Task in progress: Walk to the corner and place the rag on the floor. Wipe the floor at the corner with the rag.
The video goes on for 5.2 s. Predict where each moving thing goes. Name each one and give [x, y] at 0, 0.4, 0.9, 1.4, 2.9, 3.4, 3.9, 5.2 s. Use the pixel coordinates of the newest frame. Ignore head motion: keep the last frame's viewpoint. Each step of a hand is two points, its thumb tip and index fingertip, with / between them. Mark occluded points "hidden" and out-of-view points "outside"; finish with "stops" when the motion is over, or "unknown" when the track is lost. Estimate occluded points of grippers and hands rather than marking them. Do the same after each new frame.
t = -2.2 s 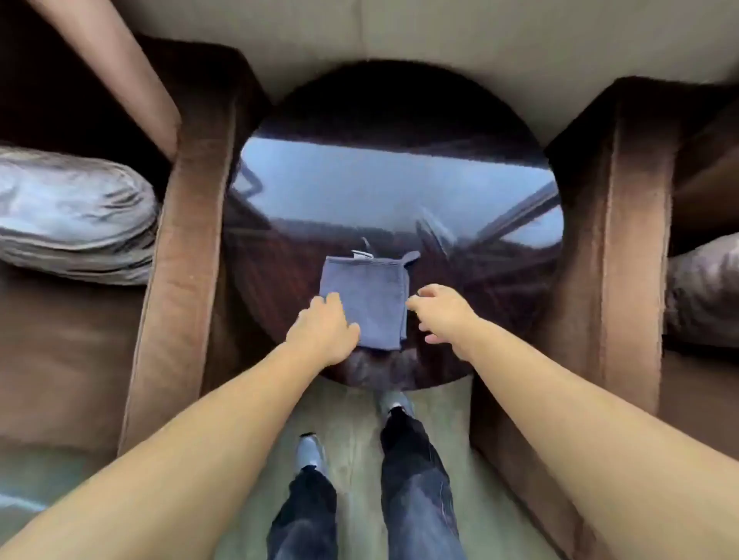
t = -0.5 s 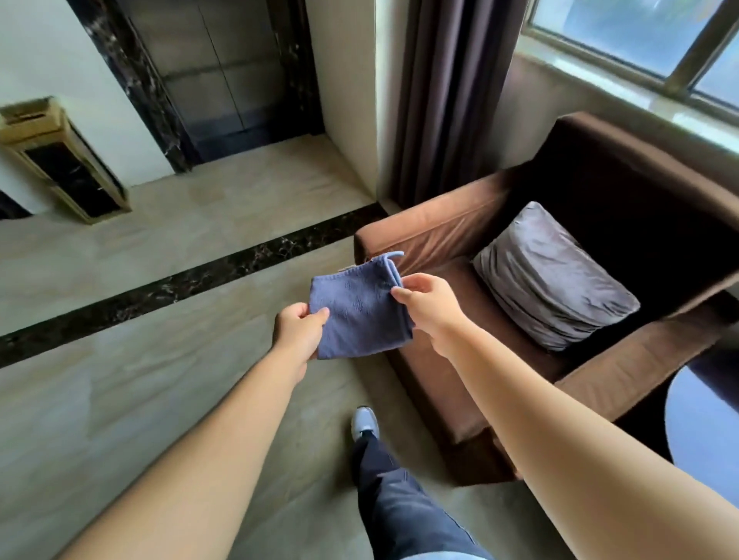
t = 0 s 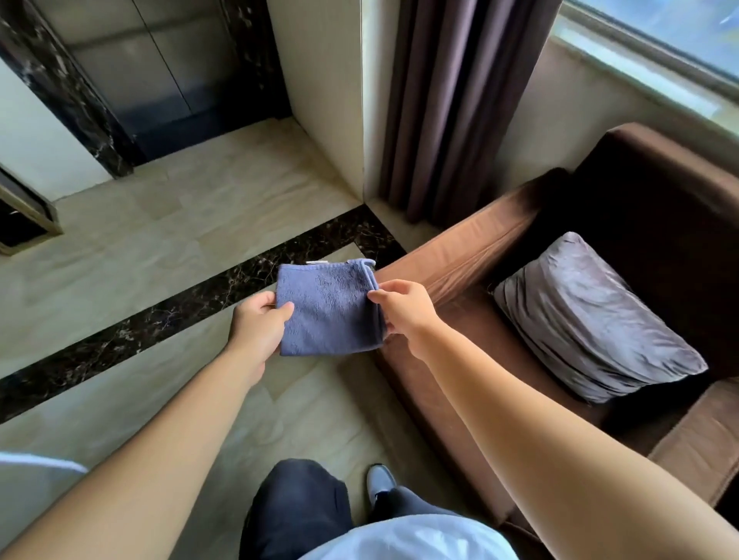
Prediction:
folded blue rag: [329, 308] [292, 201] [327, 139] [358, 181] [354, 204] [313, 160] [302, 141] [302, 160]
left hand: [290, 305]/[294, 306] [268, 194]/[268, 193] [311, 134]/[312, 136] [348, 179]/[346, 178] [318, 192]/[312, 184] [304, 176]/[294, 171] [303, 177]/[295, 175] [282, 153]/[277, 149]
right hand: [371, 295]/[369, 294] [321, 198]/[320, 198] [348, 139]/[348, 141] [370, 183]/[371, 187] [346, 213]/[348, 207] [308, 168]/[304, 163] [293, 144]/[295, 139] [296, 166]/[296, 159]

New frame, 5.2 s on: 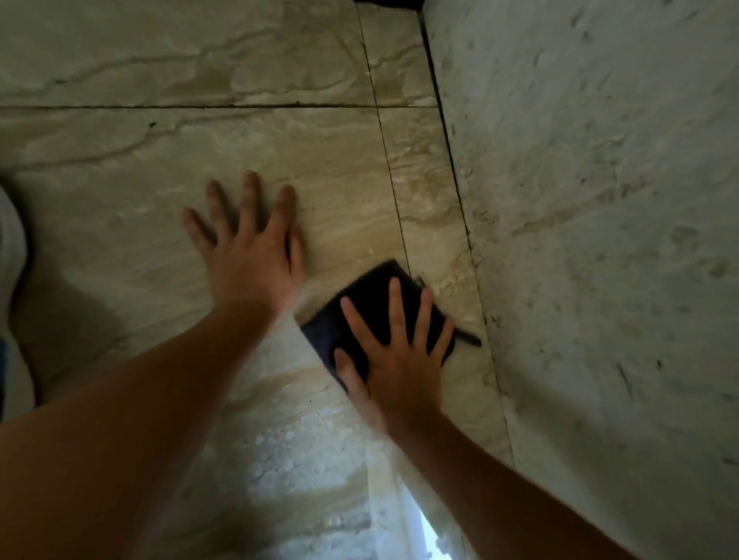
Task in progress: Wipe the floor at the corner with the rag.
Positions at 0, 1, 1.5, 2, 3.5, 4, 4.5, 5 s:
folded blue rag: [379, 328] [387, 140] [397, 279] [363, 99] outside [291, 7] outside outside
left hand: [297, 230]/[282, 188] [314, 229]/[276, 176] [313, 225]/[275, 173] [312, 230]/[276, 179] outside outside outside outside
right hand: [339, 351]/[353, 298] [351, 140]/[368, 102] [362, 294]/[377, 247] [331, 101]/[346, 63] outside [259, 23]/outside outside outside

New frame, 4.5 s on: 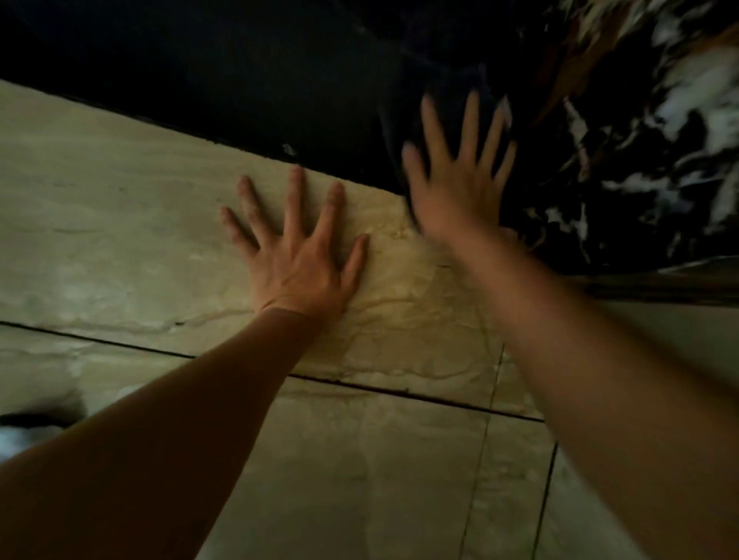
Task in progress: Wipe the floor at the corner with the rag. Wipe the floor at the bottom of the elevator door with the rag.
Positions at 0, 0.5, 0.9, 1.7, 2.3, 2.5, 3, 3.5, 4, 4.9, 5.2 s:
folded blue rag: [448, 141] [427, 90] [430, 308] [401, 416] hidden hidden hidden outside outside outside outside
left hand: [367, 236]/[332, 177] [366, 238]/[332, 178] [364, 240]/[335, 184] [366, 391]/[357, 361] unknown
right hand: [413, 149]/[435, 104] [386, 83]/[409, 38] [391, 308]/[419, 264] [448, 439]/[453, 423] unknown

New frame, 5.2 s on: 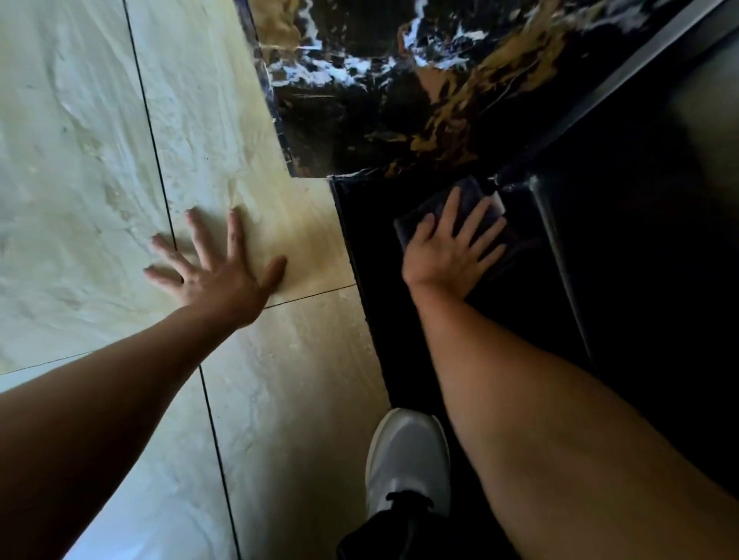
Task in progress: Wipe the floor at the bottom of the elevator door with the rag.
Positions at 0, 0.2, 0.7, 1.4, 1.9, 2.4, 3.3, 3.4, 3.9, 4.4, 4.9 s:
folded blue rag: [455, 233] [361, 249] [381, 260] [222, 192] [190, 103] outside [205, 157] [187, 82] [260, 266] [430, 231] [460, 235]
left hand: [286, 258]/[234, 209] [286, 259]/[236, 210] [285, 257]/[235, 208] [111, 133]/[63, 103] [112, 132]/[76, 112] [111, 132]/[83, 115] [114, 130]/[80, 111] [112, 135]/[76, 114] [135, 170]/[98, 154] [268, 249]/[232, 210] [266, 249]/[230, 211]
right hand: [426, 217]/[453, 191] [334, 265]/[319, 228] [340, 286]/[332, 242] [195, 233]/[170, 186] [154, 132]/[161, 78] [135, 8]/outside [167, 195]/[154, 145] [146, 114]/[143, 67] [228, 306]/[204, 256] [381, 234]/[407, 194] [416, 233]/[445, 198]

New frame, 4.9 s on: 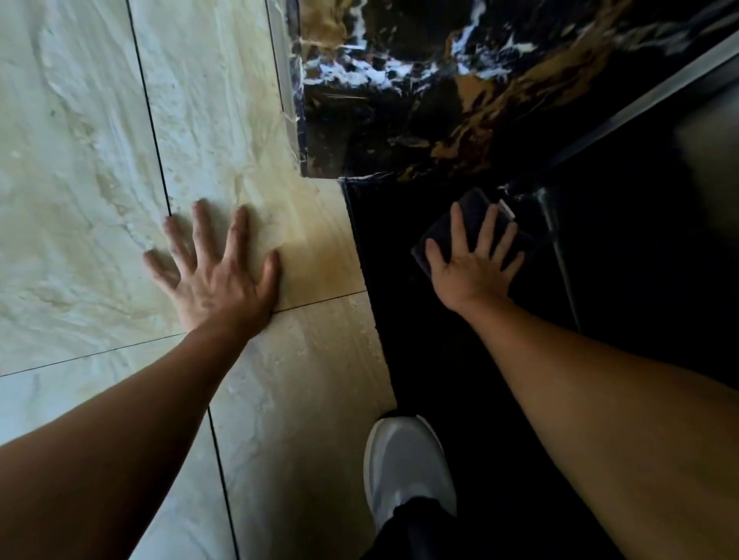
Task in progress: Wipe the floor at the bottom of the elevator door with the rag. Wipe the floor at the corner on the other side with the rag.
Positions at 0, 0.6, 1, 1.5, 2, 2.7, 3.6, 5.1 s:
folded blue rag: [471, 244] [419, 268] [372, 308] hidden hidden hidden hidden outside
left hand: [275, 251]/[237, 209] [350, 275]/[326, 250] [328, 351]/[331, 345] unknown
right hand: [428, 240]/[457, 206] [403, 281]/[475, 225] [374, 323]/[403, 307] unknown

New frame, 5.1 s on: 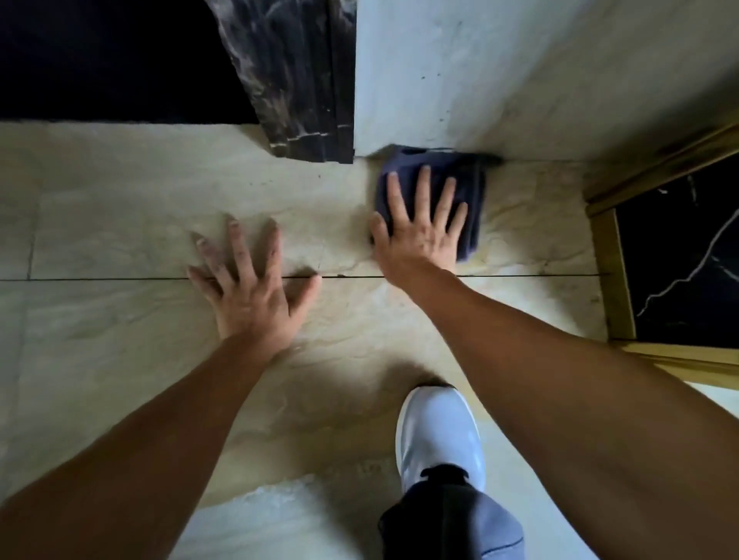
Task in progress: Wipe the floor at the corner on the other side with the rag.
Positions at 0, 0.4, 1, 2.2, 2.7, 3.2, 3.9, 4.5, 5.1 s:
folded blue rag: [430, 204] [523, 213] [511, 210] [413, 262] [438, 279] [258, 257] [203, 159] [213, 167] [240, 226]
left hand: [317, 281]/[272, 229] [321, 279]/[272, 226] [320, 282]/[272, 226] [319, 287]/[277, 233] [320, 279]/[277, 224] [173, 235]/[122, 209] [168, 228]/[123, 208] [162, 228]/[120, 210] [149, 221]/[108, 201]
right hand: [376, 218]/[395, 176] [483, 215]/[500, 187] [460, 215]/[477, 180] [363, 301]/[362, 259] [391, 319]/[386, 276] [240, 317]/[218, 272] [174, 200]/[163, 149] [186, 206]/[175, 154] [225, 263]/[207, 229]

